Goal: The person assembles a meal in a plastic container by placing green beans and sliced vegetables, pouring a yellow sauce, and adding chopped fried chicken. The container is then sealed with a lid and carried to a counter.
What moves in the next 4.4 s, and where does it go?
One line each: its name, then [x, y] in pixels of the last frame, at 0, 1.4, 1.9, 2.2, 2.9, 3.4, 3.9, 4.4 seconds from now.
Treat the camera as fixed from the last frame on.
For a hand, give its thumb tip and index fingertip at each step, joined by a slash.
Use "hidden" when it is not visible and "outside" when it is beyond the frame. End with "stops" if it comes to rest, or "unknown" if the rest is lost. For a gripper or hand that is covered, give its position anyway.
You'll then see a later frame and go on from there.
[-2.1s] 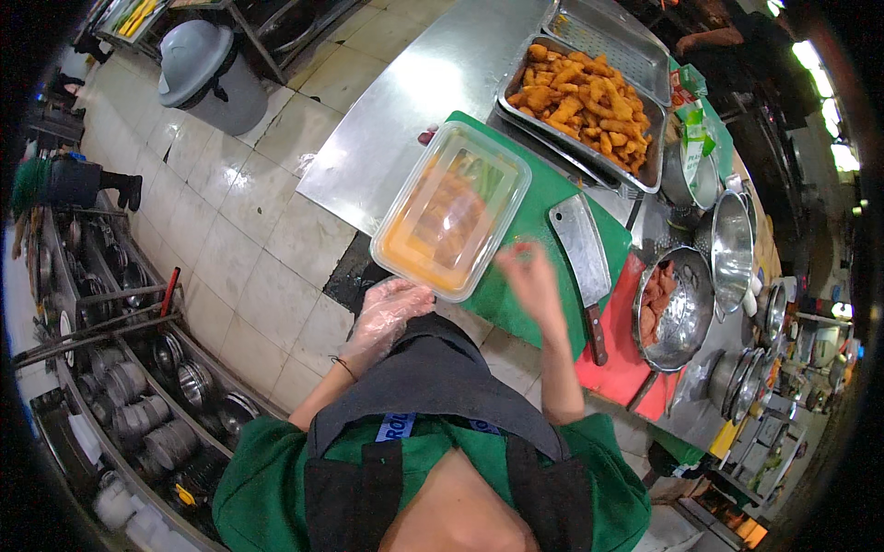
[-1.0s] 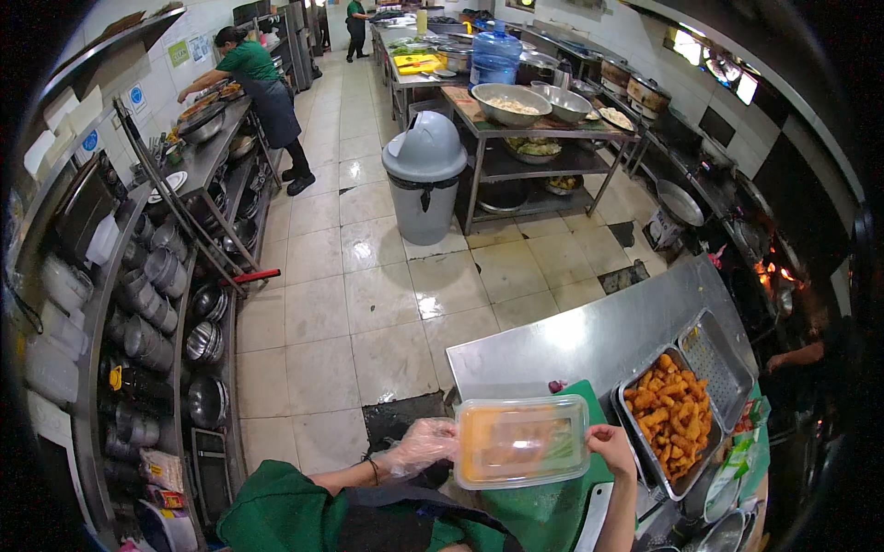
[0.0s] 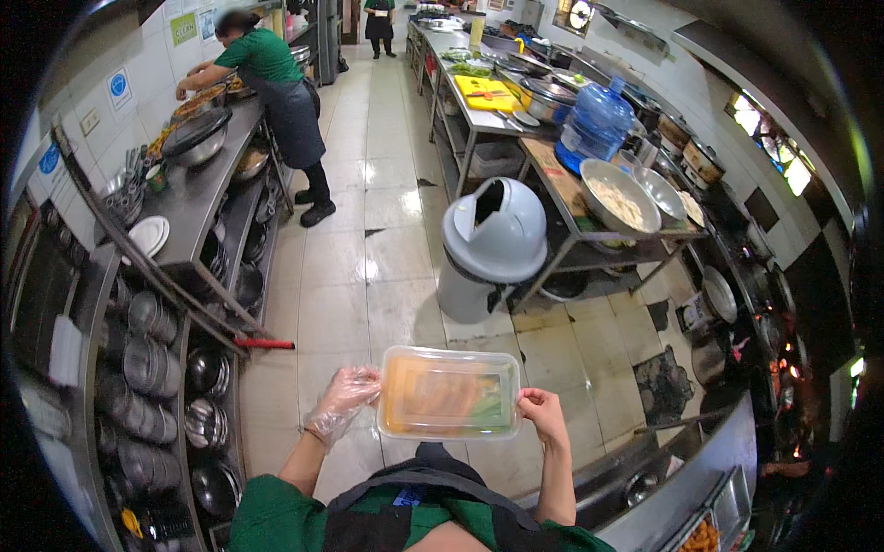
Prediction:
clear lidded plastic food container: [449, 393] [408, 98] [402, 71] [403, 60] [392, 44] [388, 35] [383, 29] [387, 26]
clear disposable plastic glove: [343, 402] [366, 97] [370, 70] [375, 59] [370, 44] [370, 34] [368, 29] [372, 25]
left hand: [383, 385]/[381, 384] [380, 95]/[379, 95] [382, 69]/[382, 69] [385, 57]/[385, 58] [377, 43]/[377, 44] [376, 33]/[375, 34] [372, 29]/[372, 29] [377, 25]/[376, 26]
right hand: [516, 397]/[515, 397] [435, 100]/[436, 102] [426, 73]/[426, 74] [424, 62]/[424, 63] [407, 44]/[407, 44] [401, 35]/[401, 36] [395, 30]/[395, 31] [397, 26]/[397, 27]

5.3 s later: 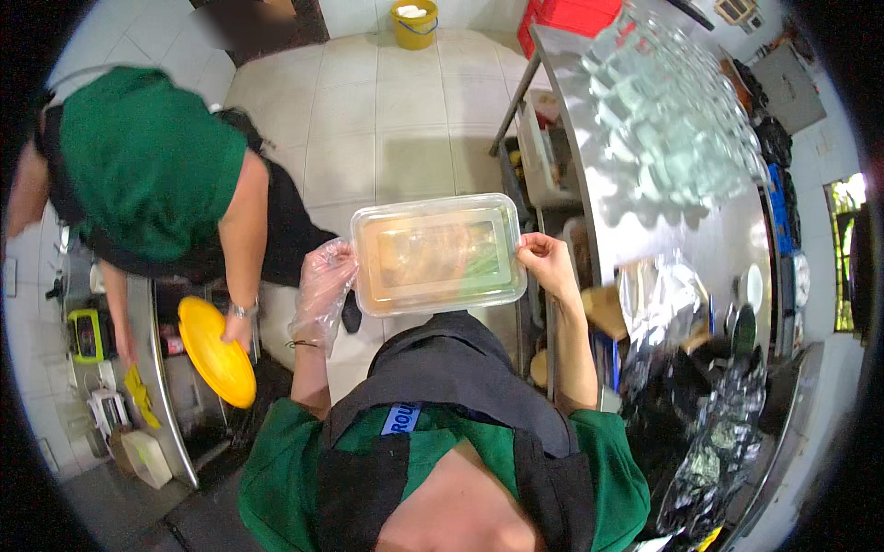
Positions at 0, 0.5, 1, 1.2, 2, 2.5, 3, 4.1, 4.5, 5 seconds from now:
clear lidded plastic food container: [438, 254] [436, 61] outside outside outside outside outside hidden hidden hidden
clear disposable plastic glove: [322, 290] [349, 81] outside outside outside outside outside [703, 66] [735, 127] [741, 165]
left hand: [359, 259]/[360, 261] [376, 64]/[375, 64] outside outside outside outside outside [707, 80]/[708, 83] [736, 104]/[736, 112] [756, 184]/[754, 187]
right hand: [517, 250]/[516, 249] [494, 58]/[492, 60] outside outside outside outside outside [701, 57]/[703, 59] [742, 139]/[739, 138] [748, 172]/[744, 170]

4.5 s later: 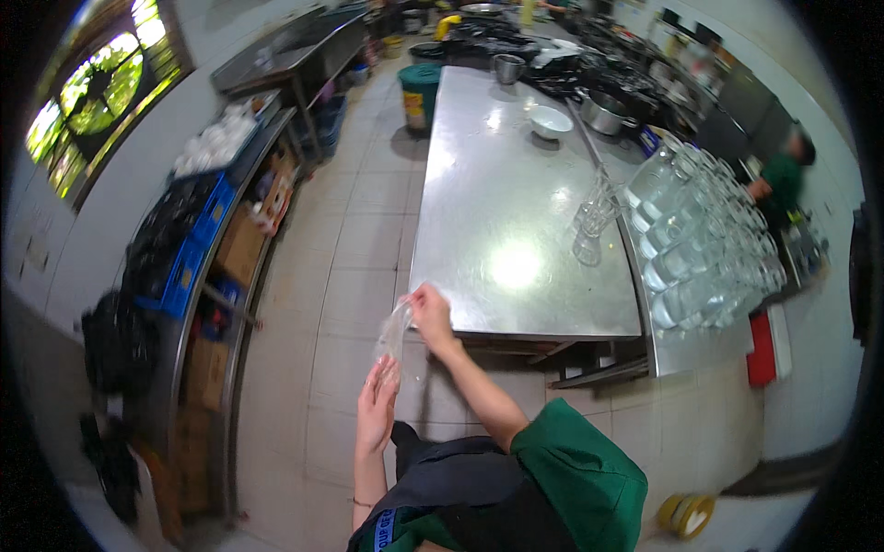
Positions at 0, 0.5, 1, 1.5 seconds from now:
clear disposable plastic glove: [392, 335] [454, 247] [334, 119] [382, 112]
left hand: [385, 380]/[386, 363] [331, 241]/[330, 245] [240, 283]/[246, 293] [260, 47]/[262, 44]
right hand: [405, 297]/[415, 300] [482, 217]/[482, 227] [334, 132]/[337, 132] [391, 102]/[393, 105]

